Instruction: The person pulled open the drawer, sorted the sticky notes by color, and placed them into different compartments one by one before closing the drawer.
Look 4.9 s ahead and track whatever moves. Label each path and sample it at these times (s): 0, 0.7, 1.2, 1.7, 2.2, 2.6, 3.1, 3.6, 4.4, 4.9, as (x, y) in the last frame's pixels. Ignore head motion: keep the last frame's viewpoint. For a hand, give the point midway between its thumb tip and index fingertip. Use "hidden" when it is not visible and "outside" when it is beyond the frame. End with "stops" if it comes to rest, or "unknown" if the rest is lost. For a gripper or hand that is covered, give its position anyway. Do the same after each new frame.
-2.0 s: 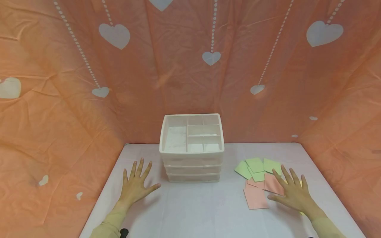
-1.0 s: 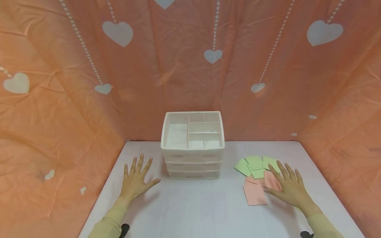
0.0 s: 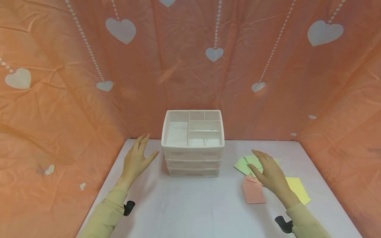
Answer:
clear plastic drawer: (193, 155) (193, 155) (193, 155) (193, 155) (194, 155) (193, 156) (193, 160) (192, 163) (192, 169) (192, 171)
left hand: (151, 143) (167, 137) stops
right hand: (249, 159) (218, 155) (199, 161) (194, 158) (193, 159) (193, 159) (195, 164) (196, 170) (195, 181) (195, 184)

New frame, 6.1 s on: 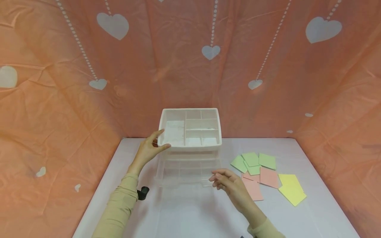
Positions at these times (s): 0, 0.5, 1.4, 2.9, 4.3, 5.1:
pink sticky note pad: (253, 191) (253, 191) (253, 191) (254, 187) (210, 153) (179, 165)
right hand: (211, 175) (243, 166) (257, 186) (263, 191) (219, 155) (185, 163)

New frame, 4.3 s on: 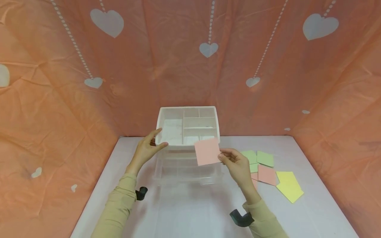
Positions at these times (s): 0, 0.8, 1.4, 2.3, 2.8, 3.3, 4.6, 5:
pink sticky note pad: (208, 151) (177, 164) (175, 169) stops
right hand: (217, 153) (183, 162) (181, 166) (189, 159) (229, 158) (256, 168) (270, 180) (272, 178)

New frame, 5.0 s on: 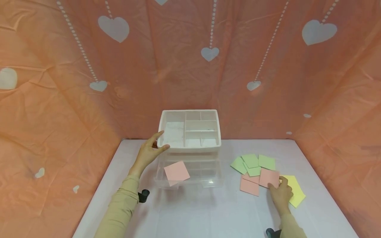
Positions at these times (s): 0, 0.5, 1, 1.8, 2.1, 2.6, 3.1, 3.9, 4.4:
pink sticky note pad: (269, 178) (267, 179) (263, 177) (256, 156) (245, 153) (212, 153) (192, 162) (191, 169) (191, 170)
right hand: (274, 182) (274, 179) (270, 174) (267, 160) (256, 156) (222, 152) (199, 158) (197, 161) (199, 158)

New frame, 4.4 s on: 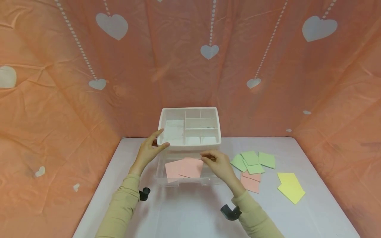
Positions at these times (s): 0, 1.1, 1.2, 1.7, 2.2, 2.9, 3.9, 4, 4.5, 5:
pink sticky note pad: (252, 176) (252, 176) (252, 176) (252, 176) (252, 176) (253, 176) (261, 175) (262, 175) (264, 164) (251, 153)
right hand: (199, 157) (237, 159) (240, 161) (252, 171) (258, 177) (259, 179) (269, 175) (270, 174) (272, 166) (261, 157)

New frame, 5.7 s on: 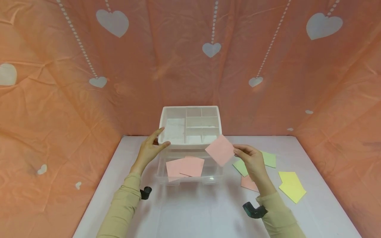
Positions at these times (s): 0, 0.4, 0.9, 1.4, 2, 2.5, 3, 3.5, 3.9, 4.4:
pink sticky note pad: (221, 151) (211, 159) (208, 166) stops
right hand: (231, 148) (221, 151) (215, 153) (215, 154) (219, 153) (233, 158) (247, 168) (253, 182) (256, 185) (255, 187)

